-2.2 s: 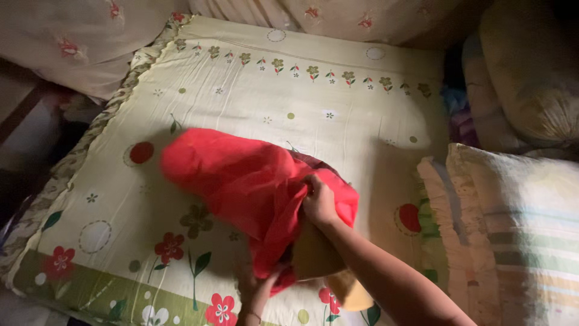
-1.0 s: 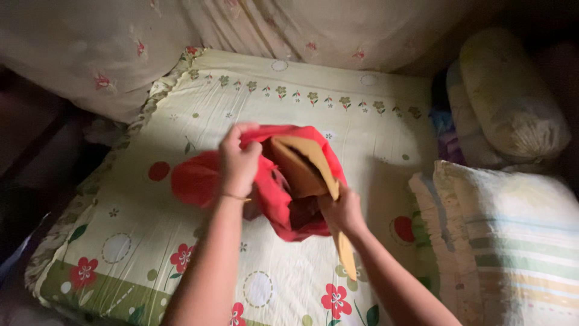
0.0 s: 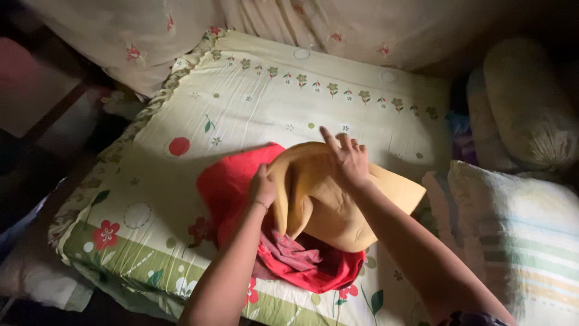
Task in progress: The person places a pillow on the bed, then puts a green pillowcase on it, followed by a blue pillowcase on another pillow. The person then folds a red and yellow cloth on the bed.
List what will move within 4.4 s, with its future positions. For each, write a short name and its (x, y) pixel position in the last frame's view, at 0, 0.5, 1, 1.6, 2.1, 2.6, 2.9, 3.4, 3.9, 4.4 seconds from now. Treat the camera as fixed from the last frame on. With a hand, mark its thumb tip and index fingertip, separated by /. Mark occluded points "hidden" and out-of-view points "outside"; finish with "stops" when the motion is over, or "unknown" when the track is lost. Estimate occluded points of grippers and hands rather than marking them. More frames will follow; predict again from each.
red pillowcase: (237, 195) (259, 198) (259, 190) (261, 189) (349, 172) (328, 183) (330, 195) (345, 229) (340, 196) (341, 103)
yellow foam pad: (330, 195) (335, 229) (351, 237) (359, 240) (429, 137) (413, 93) (405, 110) (393, 157) (388, 107) (488, 95)
left hand: (271, 175)/(270, 172) (255, 237)/(256, 234) (281, 207)/(278, 201) (332, 175)/(332, 160) (398, 61)/(399, 58) (358, 21)/(361, 11) (354, 65)/(357, 57) (300, 168)/(309, 173) (297, 83)/(300, 87) outside
right hand: (327, 155)/(324, 131) (315, 185)/(321, 182) (333, 196)/(321, 172) (336, 182)/(346, 174) (422, 243)/(426, 247) (391, 201)/(397, 194) (416, 205)/(415, 198) (449, 200)/(478, 182) (432, 163)/(427, 164) (465, 136)/(470, 125)

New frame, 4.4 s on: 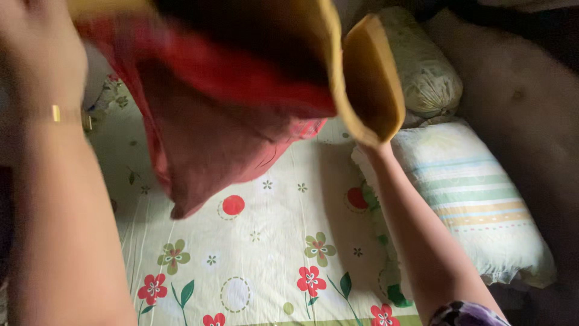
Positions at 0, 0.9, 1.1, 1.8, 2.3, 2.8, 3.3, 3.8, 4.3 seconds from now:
red pillowcase: (222, 122) (267, 182) (267, 177) (268, 187) (268, 185) (262, 187) (258, 182) (264, 181) (271, 190)
yellow foam pad: (348, 72) (309, 263) (301, 260) (319, 283) (322, 277) (332, 266) (337, 257) (345, 253) (338, 261)
left hand: (81, 40)/(91, 39) (296, 240)/(292, 236) (299, 232)/(297, 221) (327, 238)/(333, 227) (332, 209)/(340, 207) (310, 194)/(306, 193) (312, 167)/(318, 161) (328, 158)/(328, 152) (336, 190)/(333, 187)
right hand: (358, 108)/(360, 97) (332, 243)/(322, 229) (351, 241)/(341, 225) (339, 223)/(341, 218) (349, 226)/(356, 200) (358, 211)/(357, 203) (357, 192)/(367, 185) (353, 191)/(366, 187) (359, 183)/(353, 175)

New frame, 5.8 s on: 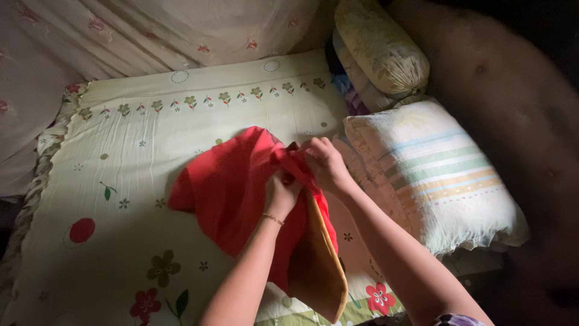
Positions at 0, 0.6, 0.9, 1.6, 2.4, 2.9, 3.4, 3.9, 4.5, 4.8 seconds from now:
red pillowcase: (240, 190) (236, 190) (229, 190) (258, 189) (248, 174) (270, 176) (271, 186) (254, 189) (250, 176) (253, 186)
yellow foam pad: (317, 254) (328, 251) (323, 238) (329, 234) (311, 210) (317, 213) (327, 219) (307, 184) (290, 115) (293, 163)
left hand: (300, 178)/(296, 175) (291, 164)/(293, 163) (270, 150)/(270, 145) (330, 197)/(327, 182) (293, 124)/(295, 118) (332, 166)/(339, 169) (343, 169)/(342, 167) (327, 266)/(307, 233) (238, 166)/(243, 163) (248, 219)/(241, 216)
right hand: (310, 155)/(305, 151) (300, 163)/(309, 149) (305, 204)/(301, 182) (333, 170)/(337, 162) (334, 184)/(339, 184) (339, 191)/(352, 184) (370, 201)/(372, 188) (349, 181)/(351, 163) (340, 135)/(326, 122) (327, 166)/(323, 157)

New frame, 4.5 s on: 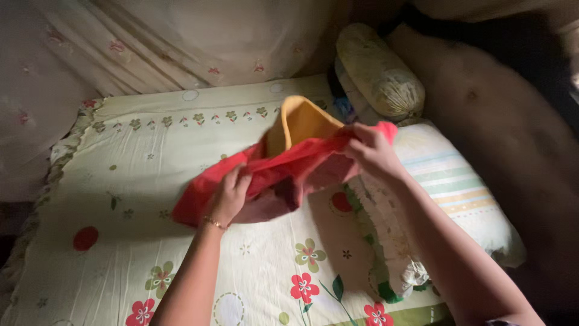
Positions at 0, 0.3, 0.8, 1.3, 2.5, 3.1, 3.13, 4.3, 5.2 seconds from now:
red pillowcase: (262, 181) (263, 191) (257, 186) (261, 187) (267, 195) (254, 190) (251, 190) (149, 92) (230, 193)
yellow foam pad: (303, 125) (303, 171) (294, 166) (324, 181) (329, 228) (283, 223) (280, 226) (194, 39) (280, 271)
left hand: (251, 171)/(256, 168) (257, 222)/(250, 219) (279, 230)/(271, 182) (294, 232)/(295, 217) (302, 249)/(298, 250) (250, 236)/(250, 236) (243, 238)/(245, 238) (99, 59)/(89, 38) (251, 311)/(241, 295)
right hand: (350, 145)/(337, 133) (334, 175)/(331, 166) (312, 191)/(307, 187) (331, 215)/(327, 208) (331, 241)/(325, 245) (325, 230)/(315, 203) (329, 229)/(320, 200) (273, 80)/(278, 62) (316, 248)/(313, 240)

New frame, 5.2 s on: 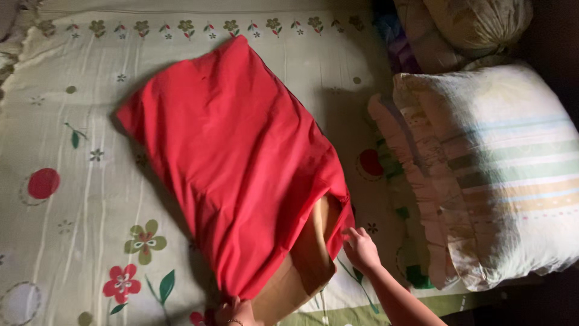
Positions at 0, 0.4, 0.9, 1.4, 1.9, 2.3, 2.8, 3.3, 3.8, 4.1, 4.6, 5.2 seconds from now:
red pillowcase: (237, 163) (234, 161) (233, 159) (247, 157) (249, 161) (258, 164) (256, 164) (256, 167) (211, 140) (100, 120) (204, 195) (210, 196)
yellow foam pad: (299, 267) (302, 244) (296, 236) (313, 238) (345, 232) (345, 232) (343, 246) (355, 232) (306, 211) (317, 171) (332, 115) (319, 134)
left hand: (262, 312)/(249, 291) (335, 237)/(335, 239) (337, 220)/(330, 222) (369, 212)/(367, 206) (322, 237)/(319, 217) (296, 239)/(290, 231) (258, 234)/(240, 233) (223, 216)/(230, 215) (141, 142)/(144, 135) outside (195, 263)/(199, 261) (181, 288)/(193, 282)
right hand: (346, 243)/(342, 231) (345, 233)/(340, 227) (367, 229)/(363, 224) (386, 210)/(392, 195) (378, 228)/(379, 217) (339, 216)/(337, 212) (294, 233)/(299, 210) (289, 264)/(283, 254) (294, 168)/(291, 161) (264, 73)/(255, 63) (329, 171)/(316, 150) (255, 242)/(248, 227)

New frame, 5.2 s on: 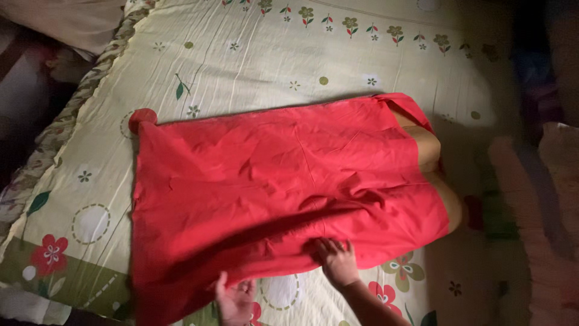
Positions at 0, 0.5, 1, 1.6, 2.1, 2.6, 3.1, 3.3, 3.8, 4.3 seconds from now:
red pillowcase: (280, 190) (264, 202) (270, 195) (275, 209) (306, 208) (317, 204) (316, 207) (312, 208) (313, 199) (309, 204)
yellow foam pad: (430, 163) (421, 173) (445, 172) (452, 222) (449, 216) (443, 208) (453, 213) (445, 205) stops
left hand: (224, 276)/(235, 273) (231, 280)/(225, 282) (367, 272)/(359, 240) (363, 298)/(361, 286) (442, 242)/(435, 228) (451, 260)/(455, 256) (458, 284)/(456, 285) (444, 258)/(442, 258) (418, 229)/(409, 216) (392, 220)/(385, 201)
right hand: (319, 259)/(316, 239) (370, 258)/(387, 252) (413, 228)/(425, 223) (451, 259)/(461, 254) (462, 263)/(468, 256) (486, 260)/(488, 251) (490, 274)/(492, 276) (465, 302)/(468, 287) (441, 242)/(455, 229) (438, 265)/(443, 252)

